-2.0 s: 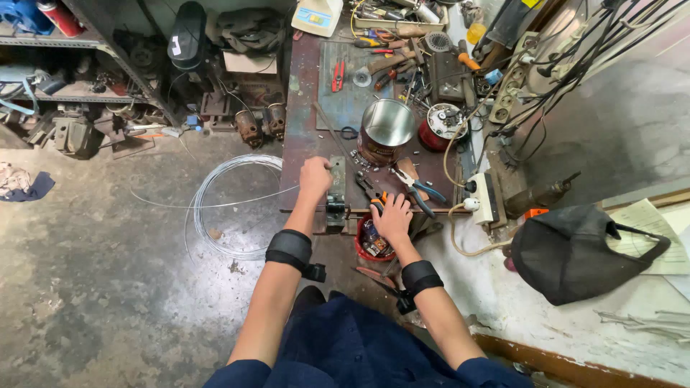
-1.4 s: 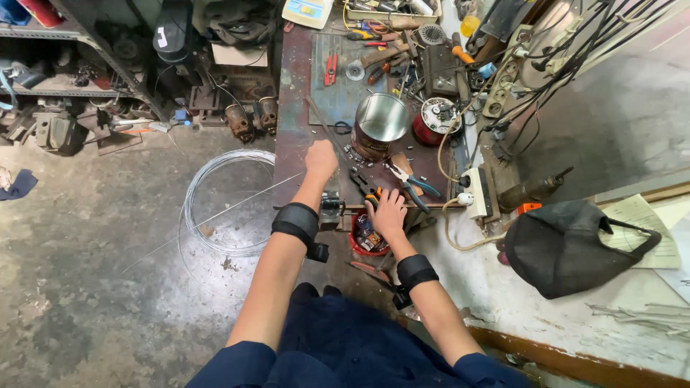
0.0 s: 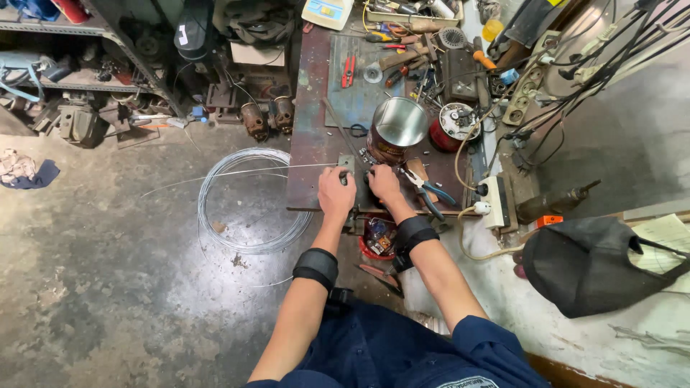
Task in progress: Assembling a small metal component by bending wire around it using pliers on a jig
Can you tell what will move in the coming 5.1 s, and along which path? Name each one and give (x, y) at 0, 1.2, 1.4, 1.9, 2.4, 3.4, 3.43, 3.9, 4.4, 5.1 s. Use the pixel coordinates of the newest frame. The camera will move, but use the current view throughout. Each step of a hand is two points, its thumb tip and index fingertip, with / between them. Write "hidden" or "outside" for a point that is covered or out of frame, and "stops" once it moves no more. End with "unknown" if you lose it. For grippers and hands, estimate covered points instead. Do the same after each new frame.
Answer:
blue-handled pliers: (425, 189) (425, 189) (417, 183) (424, 185) (420, 187) (388, 185) stops
left hand: (349, 175)/(346, 172) (366, 176)/(364, 169) (365, 175)/(359, 169) (369, 177)/(358, 174) (368, 178)/(360, 178) (361, 179)/(359, 172) stops
right hand: (368, 175)/(371, 170) (372, 187)/(377, 176) (406, 189)/(414, 181) (425, 209)/(437, 181) (415, 199)/(433, 185) (394, 203)/(395, 174) (394, 203)/(394, 174) (392, 203)/(392, 172) (391, 201)/(390, 172) (388, 199)/(392, 179)

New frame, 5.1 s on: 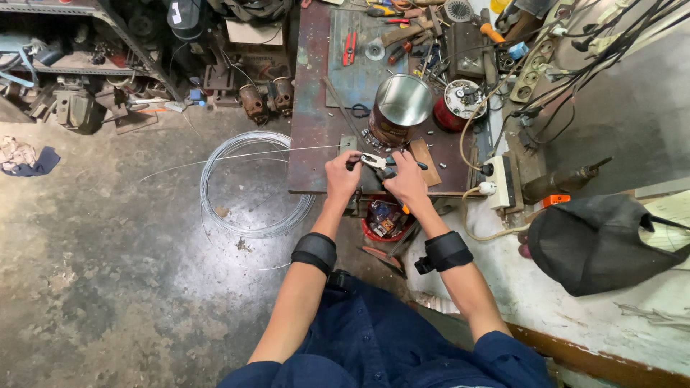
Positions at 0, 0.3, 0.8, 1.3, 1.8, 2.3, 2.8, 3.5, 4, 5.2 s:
blue-handled pliers: (385, 164) (387, 164) (387, 164) (386, 166) (398, 171) (425, 162) (422, 160) (427, 168) stops
small metal wire coil piece: (362, 157) (363, 159) (364, 159) (363, 159) (363, 154) (361, 151) (360, 152) (366, 150) (402, 125) hidden
right hand: (389, 179)/(393, 158) (389, 183)/(395, 154) (392, 182)/(395, 153) (391, 179)/(395, 164) (396, 180)/(405, 165) (419, 174)/(435, 160) (416, 176)/(433, 157) (365, 160)/(368, 149) (400, 126)/(409, 118) (366, 187)/(377, 164)

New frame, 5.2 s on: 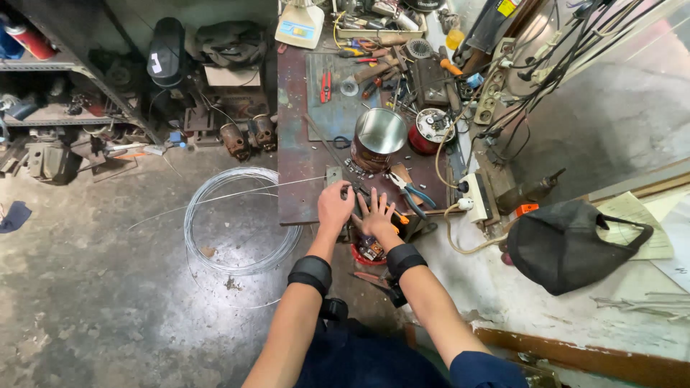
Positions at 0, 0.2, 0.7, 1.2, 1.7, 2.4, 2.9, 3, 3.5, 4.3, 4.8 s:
length of thin wire: (229, 195) (225, 198) (224, 196) (225, 195) (221, 207) (217, 226) (243, 238) (224, 238) (246, 257) (282, 290) (281, 305)
left hand: (351, 188)/(349, 184) (351, 190)/(349, 186) (350, 190)/(348, 185) (352, 189)/(355, 179) (327, 180)/(329, 177) (329, 178)/(329, 178) (326, 180)/(325, 176) (324, 188)/(322, 182) (316, 205)/(319, 193) (305, 233)/(304, 220) (304, 237)/(298, 226)
right hand: (351, 216)/(359, 193) (352, 215)/(359, 193) (351, 215)/(357, 193) (349, 214)/(357, 194) (348, 217)/(356, 195) (347, 213)/(359, 191) (347, 213)/(359, 190) (346, 214)/(358, 190) (347, 215)/(359, 190) (339, 241)/(343, 226) (332, 275)/(342, 230)

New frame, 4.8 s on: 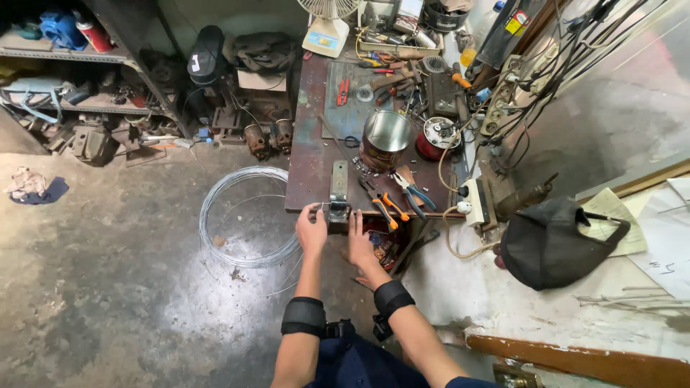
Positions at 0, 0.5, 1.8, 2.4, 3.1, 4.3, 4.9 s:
left hand: (321, 210)/(317, 200) (327, 209)/(327, 206) (330, 210)/(331, 205) (332, 211)/(332, 206) (333, 212)/(334, 207) stops
right hand: (342, 252)/(355, 210) (339, 250)/(355, 209) (342, 249)/(357, 207) (354, 231)/(358, 194) (355, 227)/(358, 188) (353, 237)/(355, 220) (364, 225)/(362, 218)

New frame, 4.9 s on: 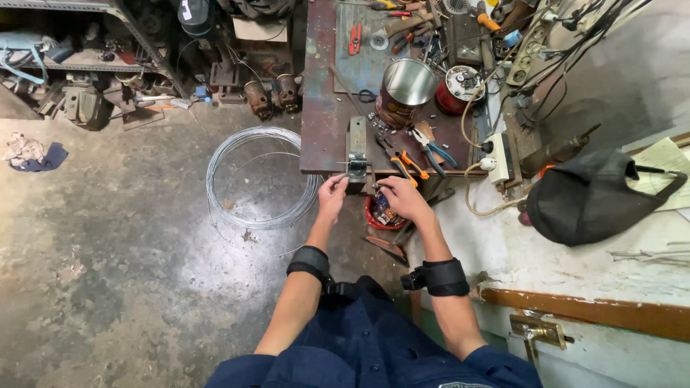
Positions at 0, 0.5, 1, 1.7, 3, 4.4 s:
metal crank handle: (374, 181) (375, 154) (368, 162) (376, 183) (376, 176) (375, 162)
right hand: (382, 188)/(379, 181) (385, 149)/(381, 144) (375, 157)/(373, 153) (383, 190)/(383, 186) (385, 179)/(384, 174) (384, 150)/(382, 152)

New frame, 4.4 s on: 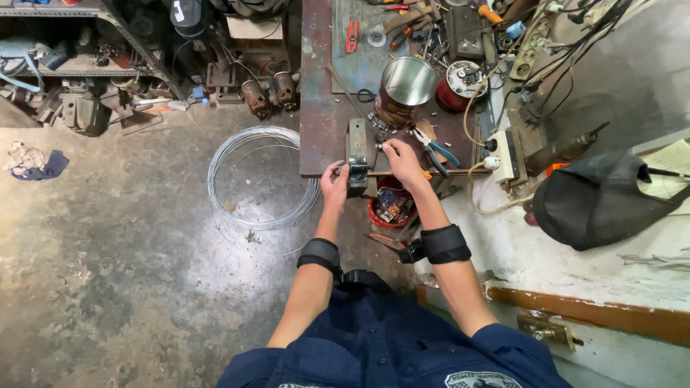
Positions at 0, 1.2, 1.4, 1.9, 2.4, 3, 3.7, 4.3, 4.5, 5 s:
metal crank handle: (376, 157) (379, 168) (378, 150) (376, 182) (379, 150) (375, 180) (374, 164) (380, 157) (376, 144) (377, 181)
left hand: (347, 166)/(345, 161) (349, 172)/(350, 171) stops
right hand: (385, 144)/(383, 147) (388, 171)/(387, 172) (384, 135)/(383, 133) (379, 196)/(382, 194) (387, 144)/(387, 137) (381, 195)/(380, 190) (377, 162)/(376, 159) (390, 152)/(389, 149) (381, 131)/(382, 129) (385, 190)/(385, 188)

